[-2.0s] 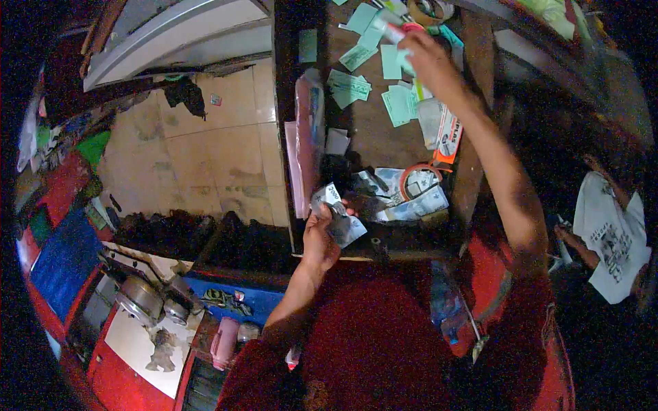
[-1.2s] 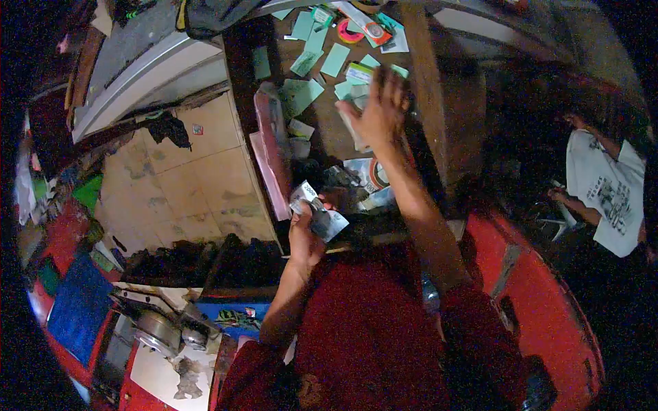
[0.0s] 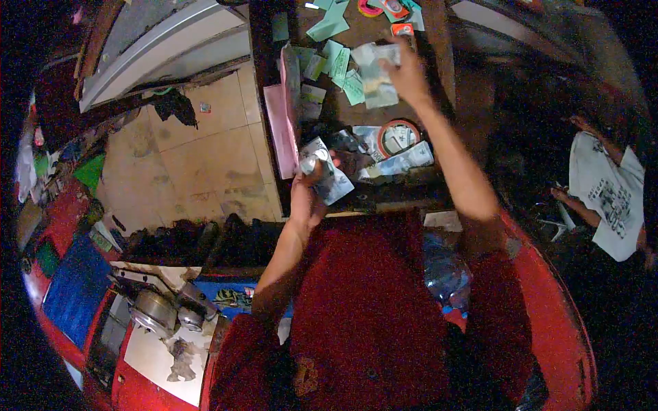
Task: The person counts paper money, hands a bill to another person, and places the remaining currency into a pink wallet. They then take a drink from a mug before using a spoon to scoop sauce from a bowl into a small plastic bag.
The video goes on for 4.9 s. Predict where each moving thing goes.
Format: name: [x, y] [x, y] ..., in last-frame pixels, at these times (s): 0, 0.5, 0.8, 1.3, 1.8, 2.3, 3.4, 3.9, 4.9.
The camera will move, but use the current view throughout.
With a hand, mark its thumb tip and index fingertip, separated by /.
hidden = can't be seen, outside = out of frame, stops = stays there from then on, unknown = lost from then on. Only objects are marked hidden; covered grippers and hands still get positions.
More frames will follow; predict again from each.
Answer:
small bunch of grey-blue banknotes: [326, 173] [328, 172] [326, 175] [326, 176] [332, 176] [290, 170] [259, 278] [258, 280] [302, 188]
pink wallet: [290, 95] [290, 95] [290, 95] [290, 95] [290, 95] [290, 95] [274, 153] [308, 104] [308, 104]
wooden cash drawer: [355, 105] [355, 105] [355, 105] [355, 105] [355, 105] [355, 105] [355, 105] [355, 105] [370, 139]
orange tape roll: [399, 139] [398, 141] [408, 106] hidden hidden hidden hidden hidden hidden
grey-green banknote: [376, 75] [390, 69] [390, 69] [390, 69] [390, 69] [390, 69] [390, 69] [390, 69] hidden
light blue banknote: [368, 140] [368, 140] [368, 140] [390, 96] [424, 103] [433, 131] [435, 178] [435, 178] hidden
pink paper pad: [278, 130] [278, 130] [278, 130] [278, 130] [278, 130] [278, 130] [302, 172] [328, 145] hidden
pale purple banknote: hidden hidden hidden [373, 199] [373, 199] [373, 199] [373, 199] [370, 230] hidden
left hand: [315, 159]/[323, 150] [324, 159]/[327, 150] [323, 160]/[327, 153] [330, 162]/[328, 153] [341, 168]/[339, 162] [282, 159]/[293, 153] [252, 271]/[261, 263] [250, 273]/[250, 261] [290, 190]/[279, 173]
right hand: [379, 64]/[388, 38] [400, 148]/[391, 131] [407, 106]/[409, 86] [396, 129]/[392, 117] [431, 103]/[435, 92] [444, 130]/[444, 119] [261, 202]/[284, 156] [351, 249]/[363, 227] [410, 196]/[404, 192]

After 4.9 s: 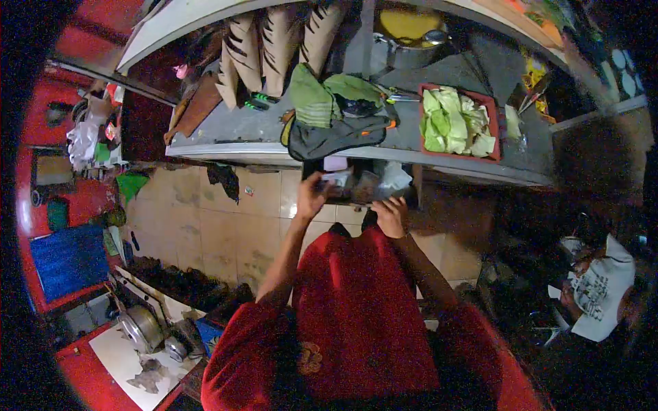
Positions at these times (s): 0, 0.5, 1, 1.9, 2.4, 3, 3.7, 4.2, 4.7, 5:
small bunch of grey-blue banknotes: [335, 182] [307, 190] [290, 205] [222, 293] [219, 343] [210, 349] [165, 249] [169, 188] [163, 155] [205, 174]
metal tongs: hidden hidden hidden hidden hidden hidden [179, 188] [155, 59] outside outside
wooden cash drawer: [362, 183] [358, 164] [358, 164] hidden hidden hidden hidden hidden hidden hidden
left hand: [332, 180]/[328, 176] [304, 187]/[304, 189] [280, 195]/[291, 183] [213, 288]/[215, 287] [217, 342]/[218, 344] [211, 347]/[208, 348] [170, 246]/[166, 239] [172, 181]/[176, 181] [163, 151]/[169, 149] [202, 154]/[208, 157]
right hand: [379, 209]/[375, 204] [347, 136]/[351, 130] [405, 156]/[406, 150] [221, 228]/[222, 225] [267, 213]/[275, 206] [198, 275]/[199, 270] [175, 195]/[190, 187] outside outside outside

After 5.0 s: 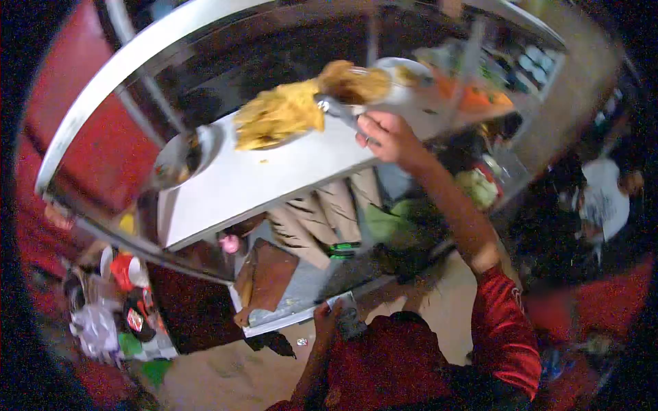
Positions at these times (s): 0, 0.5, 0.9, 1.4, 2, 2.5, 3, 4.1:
small bunch of grey-blue banknotes: [347, 314] [493, 289] [530, 265] [555, 224] [577, 222] [580, 214] hidden hidden
metal tongs: [339, 110] [557, 248] [589, 229] [588, 227] [586, 225] [586, 222] [566, 236] [335, 266]
yellow fried fritter: [303, 103] [540, 229] [582, 222] hidden hidden hidden hidden hidden
left hand: [336, 299]/[338, 300] [490, 276]/[485, 272] [530, 255]/[526, 252] [554, 218]/[550, 214] [580, 215]/[578, 211] [554, 229]/[552, 229] [466, 270]/[460, 271] [378, 359]/[377, 356]
right hand: [359, 119]/[361, 136] [561, 256]/[558, 256] [593, 229]/[594, 233] [576, 214]/[577, 213] [580, 226]/[579, 227] [580, 217]/[579, 221] [564, 235]/[559, 237] [345, 263]/[337, 251]

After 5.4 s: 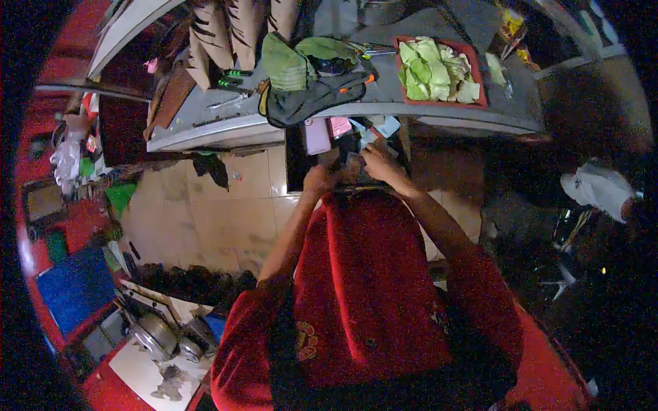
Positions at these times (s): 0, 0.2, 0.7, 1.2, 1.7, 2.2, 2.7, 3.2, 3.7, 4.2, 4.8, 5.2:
pink wallet: [317, 136] [317, 136] [318, 126] [321, 164] [336, 166] [343, 164] [333, 171] [332, 172] [336, 174] [333, 173] [330, 176] [322, 177]
pale purple banknote: hidden hidden [390, 144] [354, 162] [371, 145] [392, 125] [353, 172] [347, 182] [347, 175] hidden hidden hidden
left hand: [339, 176]/[334, 163] [349, 162]/[343, 153] [336, 130]/[306, 121] [319, 169]/[314, 163] [323, 179]/[306, 166] [323, 167]/[327, 164] [333, 176]/[323, 160] [333, 178]/[318, 159] [336, 178]/[325, 159] [318, 169]/[331, 172] [306, 173]/[327, 183] [299, 176]/[321, 177]
right hand: [365, 161]/[362, 150] [367, 162]/[359, 153] [390, 134]/[389, 131] [348, 158]/[349, 157] [351, 162]/[351, 154] [372, 147]/[374, 141] [340, 163]/[344, 146] [336, 165]/[338, 162] [334, 152]/[341, 153] [327, 156]/[338, 159] [323, 176]/[337, 169] [331, 173]/[333, 168]

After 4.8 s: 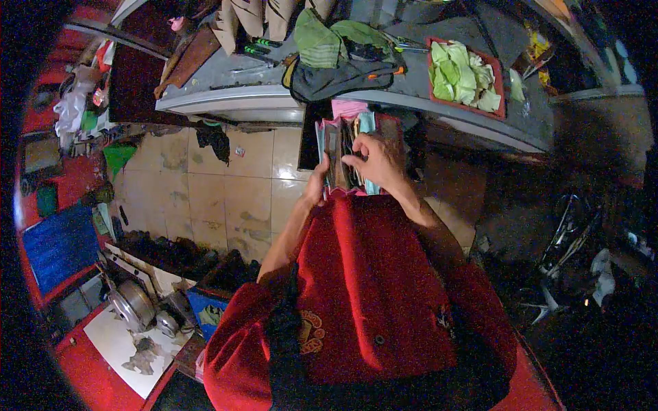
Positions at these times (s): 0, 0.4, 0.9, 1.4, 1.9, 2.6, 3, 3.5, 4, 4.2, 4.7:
pink wallet: [351, 156] [343, 156] [342, 156] [340, 141] [301, 112] hidden hidden hidden hidden hidden hidden
wooden cash drawer: [361, 141] [361, 141] [361, 141] [361, 141] [360, 121] hidden hidden hidden hidden hidden hidden
left hand: [323, 151]/[342, 165] [316, 153]/[338, 157] [318, 148]/[320, 142] [340, 138]/[344, 130] [330, 171]/[343, 151] [365, 277]/[373, 253] [298, 306]/[308, 285] [239, 336]/[231, 320] [195, 337]/[189, 326] [194, 335]/[190, 325] [220, 345]/[220, 341]
right hand: [345, 154]/[360, 150] [352, 153]/[355, 148] [390, 153]/[355, 147] [374, 178]/[377, 178] [367, 157]/[368, 155] [355, 179]/[344, 171] [316, 193]/[311, 188] [256, 223]/[253, 220] [220, 240]/[220, 243] [216, 250]/[216, 249] [234, 250]/[233, 252]

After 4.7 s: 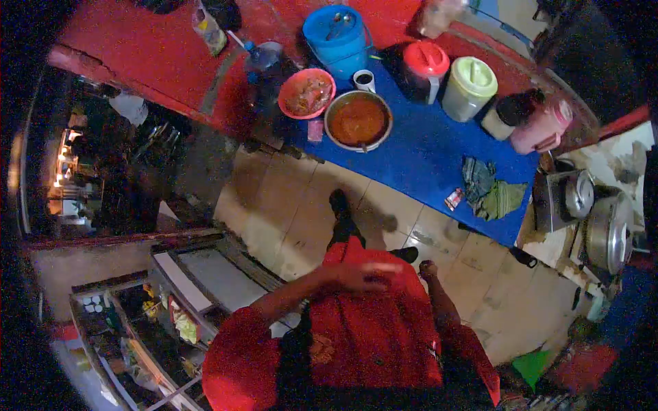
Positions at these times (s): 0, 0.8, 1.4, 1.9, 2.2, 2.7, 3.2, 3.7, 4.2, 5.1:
left hand: [380, 281]/[394, 271] [307, 91]/[308, 76] [315, 100]/[317, 83] [330, 211]/[330, 208] [323, 232]/[318, 220] [296, 229]/[295, 226] [295, 230]/[296, 227] [314, 238]/[311, 237] [322, 228]/[320, 226] [361, 209]/[363, 202]
right hand: [418, 267]/[421, 265] [376, 238]/[377, 238] [367, 250]/[369, 251] [397, 229]/[398, 229] [392, 215]/[395, 213] [380, 189]/[384, 187] [387, 195]/[391, 192] [410, 202]/[412, 199] [404, 200]/[403, 200] [374, 222]/[376, 224]

